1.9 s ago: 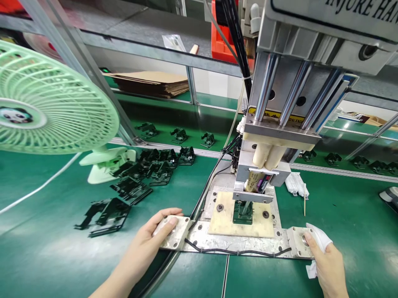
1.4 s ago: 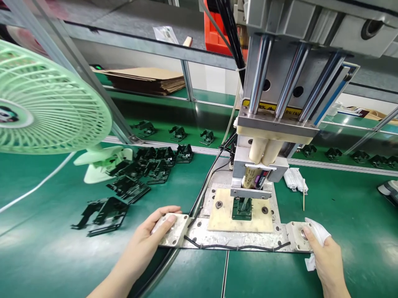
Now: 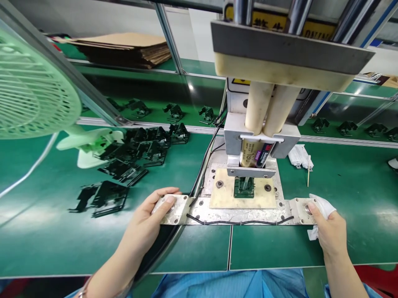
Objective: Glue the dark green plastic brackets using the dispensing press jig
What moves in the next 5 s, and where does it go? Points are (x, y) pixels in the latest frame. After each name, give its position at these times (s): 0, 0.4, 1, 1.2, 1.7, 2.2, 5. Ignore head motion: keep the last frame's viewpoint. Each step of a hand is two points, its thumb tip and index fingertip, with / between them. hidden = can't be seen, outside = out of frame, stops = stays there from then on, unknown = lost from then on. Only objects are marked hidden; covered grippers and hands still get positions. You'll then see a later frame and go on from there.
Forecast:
dark green plastic bracket: (244, 187) (244, 187) (243, 183) (242, 196) (232, 241) outside hidden
white wiping cloth: (322, 212) (322, 213) (321, 212) (321, 212) (340, 238) outside (326, 213)
right hand: (307, 202)/(310, 204) (307, 203)/(310, 206) (307, 203)/(309, 206) (306, 203)/(309, 206) (319, 227)/(323, 225) outside (316, 203)/(314, 207)

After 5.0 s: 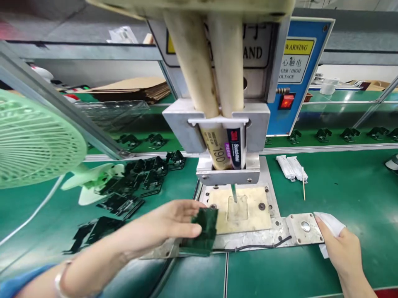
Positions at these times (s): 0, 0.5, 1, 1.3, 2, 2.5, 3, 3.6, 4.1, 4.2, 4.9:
dark green plastic bracket: (200, 231) (238, 204) stops
left hand: (206, 231)/(213, 215) (242, 216)/(235, 193) (185, 216)/(185, 203) (173, 225)/(175, 214) (174, 227)/(173, 218) (174, 229)/(174, 220) (173, 228)/(174, 219) (177, 226)/(174, 219) (172, 226)/(173, 218) stops
right hand: (316, 219)/(316, 223) (315, 218)/(315, 219) (309, 219)/(312, 220) (304, 219)/(311, 222) (313, 219)/(320, 216) (313, 217)/(320, 214) (312, 217)/(318, 216) (313, 218)/(319, 216) (309, 218)/(316, 220) stops

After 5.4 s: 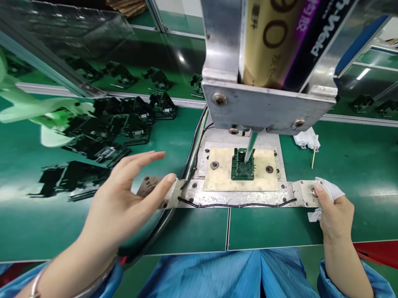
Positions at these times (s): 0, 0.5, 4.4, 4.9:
dark green plastic bracket: (243, 164) (244, 165) (271, 175) (271, 175)
white wiping cloth: (329, 195) (327, 194) hidden (349, 160)
wooden cotton swab: (314, 154) (314, 154) (314, 154) (328, 152)
left hand: (174, 174)/(167, 157) (249, 176)/(242, 154) unknown

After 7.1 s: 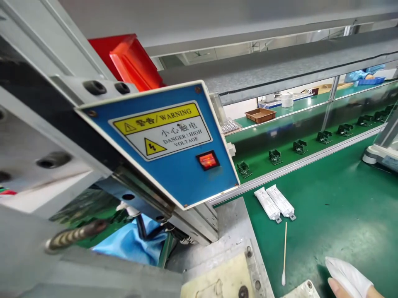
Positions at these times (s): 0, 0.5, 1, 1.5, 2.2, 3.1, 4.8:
white wiping cloth: hidden hidden (355, 276) (358, 275) (328, 269) (333, 277) (341, 278)

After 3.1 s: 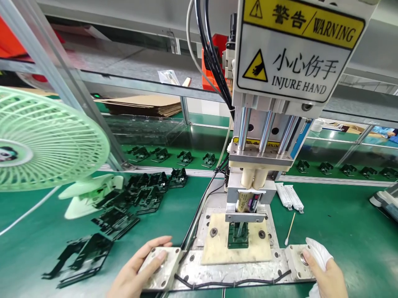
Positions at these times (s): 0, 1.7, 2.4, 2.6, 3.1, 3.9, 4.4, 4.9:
dark green plastic bracket: (238, 235) (238, 235) (238, 235) (238, 235) (238, 235) (233, 288) outside outside
white wiping cloth: (318, 256) (324, 258) (326, 259) (326, 259) (326, 260) (331, 261) outside hidden
left hand: (167, 249)/(168, 240) (170, 253)/(171, 245) (177, 251)/(171, 242) (177, 250)/(172, 242) (177, 247)/(174, 232) (241, 255)/(233, 278) outside unknown
right hand: (303, 247)/(309, 256) (304, 252)/(319, 270) (309, 250)/(314, 243) (309, 250)/(314, 244) (311, 251)/(315, 246) (315, 255)/(321, 249) unknown

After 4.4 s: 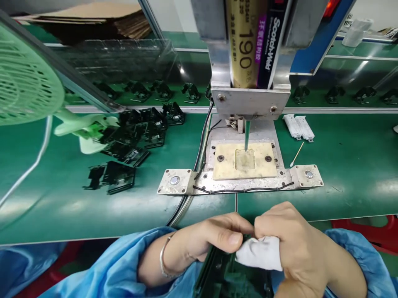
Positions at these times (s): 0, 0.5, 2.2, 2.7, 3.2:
white wiping cloth: (260, 252) hidden hidden hidden (325, 184)
left hand: (243, 243)/(260, 257) outside/(224, 257) unknown

